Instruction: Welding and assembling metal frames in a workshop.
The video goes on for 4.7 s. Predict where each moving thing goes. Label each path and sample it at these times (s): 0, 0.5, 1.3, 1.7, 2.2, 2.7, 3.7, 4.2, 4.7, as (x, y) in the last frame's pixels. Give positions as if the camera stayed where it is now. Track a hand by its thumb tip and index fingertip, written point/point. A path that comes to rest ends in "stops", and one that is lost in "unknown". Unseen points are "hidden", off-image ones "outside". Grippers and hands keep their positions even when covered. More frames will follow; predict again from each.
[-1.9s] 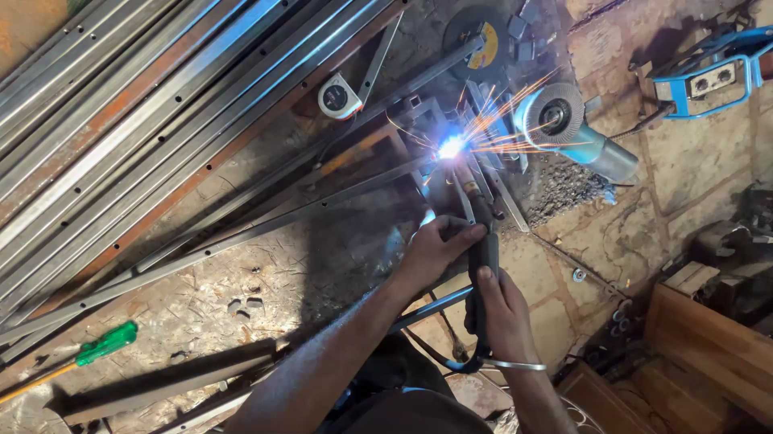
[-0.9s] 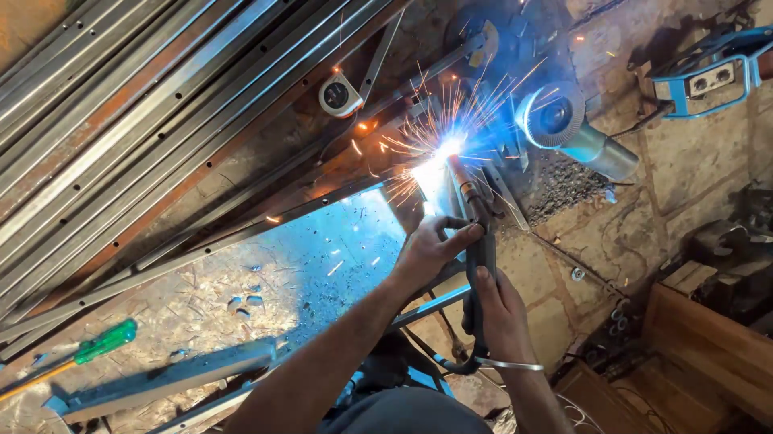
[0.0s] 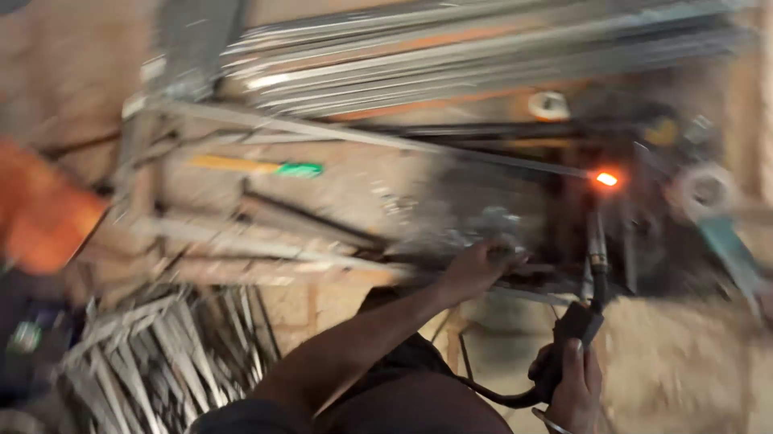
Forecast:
welding torch: (581, 319) (371, 300) (235, 280) (211, 285) (207, 282) (215, 282) stops
left hand: (524, 259)/(510, 252) (239, 284)/(260, 280) (177, 293)/(210, 279) (178, 291)/(213, 278) (185, 288)/(220, 276) (180, 290)/(223, 276) (177, 292)/(220, 278) (184, 290)/(226, 277) (181, 284)/(225, 274)
right hand: (577, 340)/(557, 336) (373, 323)/(375, 325) (223, 301)/(263, 290) (202, 299)/(229, 309) (195, 299)/(219, 308) (208, 299)/(236, 308) (207, 300)/(236, 307) (198, 301)/(229, 307) (198, 295)/(230, 300)

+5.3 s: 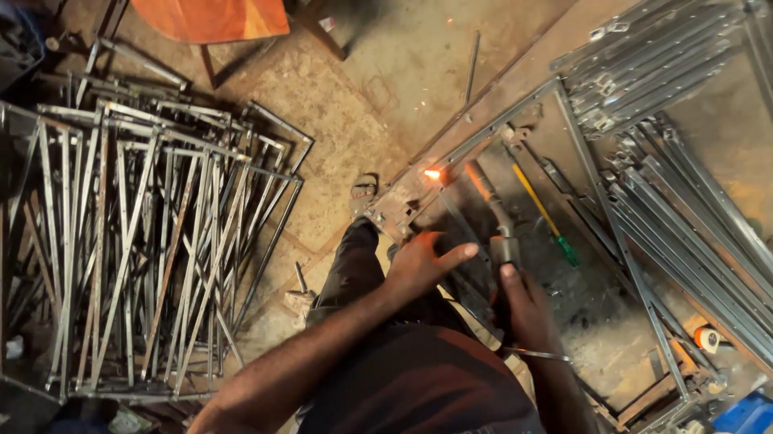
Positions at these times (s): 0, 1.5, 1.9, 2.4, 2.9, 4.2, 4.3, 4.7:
welding torch: (506, 251) (538, 178) stops
left hand: (474, 252)/(438, 232) (528, 168)/(490, 177) (523, 169)/(482, 175) (522, 172)/(479, 178) (521, 173)/(480, 178) (528, 176)/(485, 176) (529, 171)/(504, 175) (524, 172)/(492, 173)
right hand: (511, 265)/(494, 280) (548, 182)/(522, 195) (544, 184)/(517, 199) (546, 185)/(518, 204) (545, 186)/(516, 208) (552, 184)/(522, 200) (549, 185)/(521, 211) (546, 188)/(520, 210)

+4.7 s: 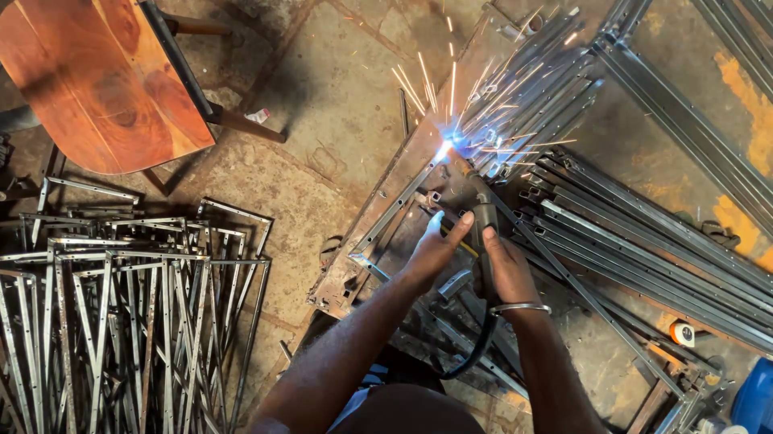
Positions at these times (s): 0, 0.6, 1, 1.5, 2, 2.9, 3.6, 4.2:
welding torch: (486, 221) (486, 223) (485, 223) (555, 278) outside (576, 412) hidden hidden
rectangular welded metal frame: (563, 272) (563, 272) (563, 272) (563, 272) (563, 272) (563, 272) (563, 272) (595, 254)
left hand: (467, 218)/(445, 211) (471, 222)/(463, 229) (469, 221)/(453, 223) (471, 222)/(439, 210) (470, 263)/(464, 254) (465, 307)/(451, 283) (470, 344)/(450, 317) (472, 360)/(452, 337)
right hand: (492, 230)/(475, 251) (494, 230)/(477, 261) (492, 231)/(479, 266) (568, 295)/(548, 311) outside (575, 418)/(564, 408) unknown

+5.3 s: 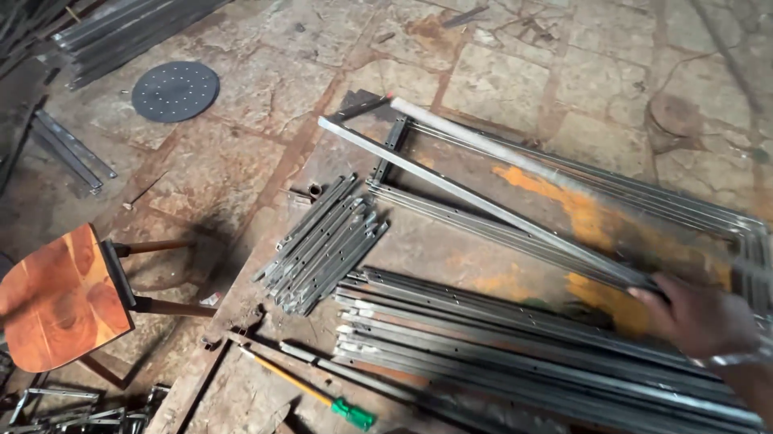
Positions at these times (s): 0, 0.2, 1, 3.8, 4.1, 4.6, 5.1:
rectangular welded metal frame: (592, 211) (590, 170) (555, 196) stops
long square metal tube with holes: hidden hidden hidden (547, 355) (543, 344) outside outside
long square metal tube with holes: hidden hidden hidden (578, 371) (562, 361) outside outside
right hand: (639, 298)/(653, 290) (610, 248)/(629, 239) (561, 283)/(582, 271) (504, 345)/(510, 332) (518, 348)/(518, 338) outside outside

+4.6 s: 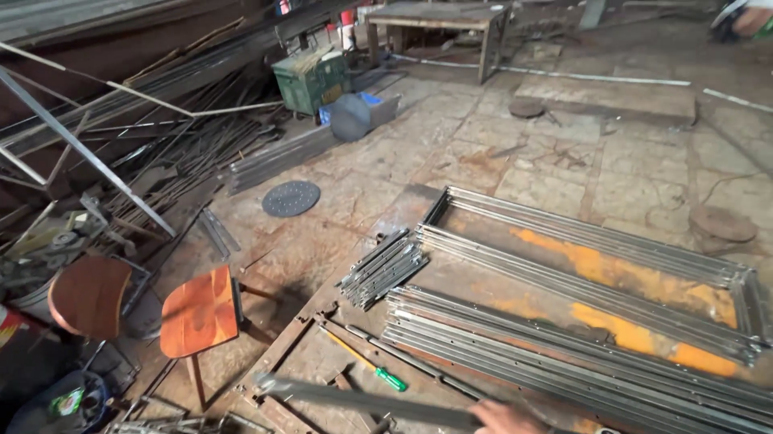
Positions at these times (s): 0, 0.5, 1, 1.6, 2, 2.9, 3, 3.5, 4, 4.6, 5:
long square metal tube with holes: (471, 418) outside outside (360, 413) (405, 399) outside outside outside (471, 373) (463, 340) (467, 351)
long square metal tube with holes: (471, 424) outside outside (426, 410) stops
right hand: (480, 431)/(474, 410) outside outside unknown

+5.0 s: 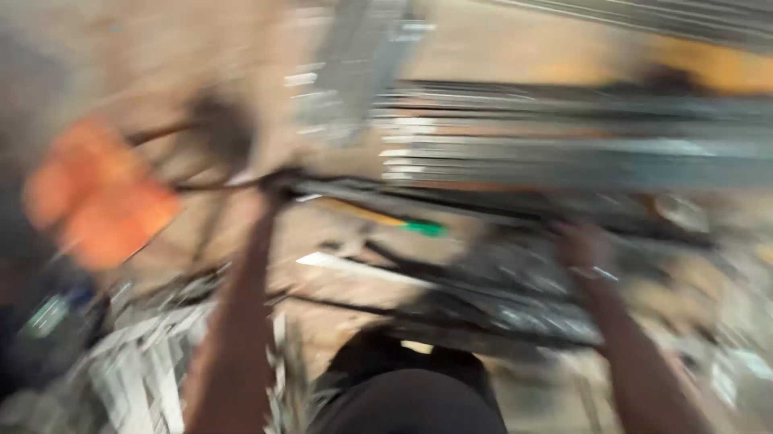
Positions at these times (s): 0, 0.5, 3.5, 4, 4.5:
long square metal tube with holes: (495, 210) (459, 233) (503, 231) (521, 222) (483, 193)
long square metal tube with holes: (471, 298) (471, 298) (471, 298) (471, 298) (544, 288)
left hand: (354, 157)/(348, 154) (489, 193)/(483, 184) (286, 227)/(268, 217) unknown
right hand: (552, 242)/(553, 227) (515, 253)/(522, 241) (548, 248)/(549, 250) (557, 230)/(569, 220) (542, 298)/(548, 283)

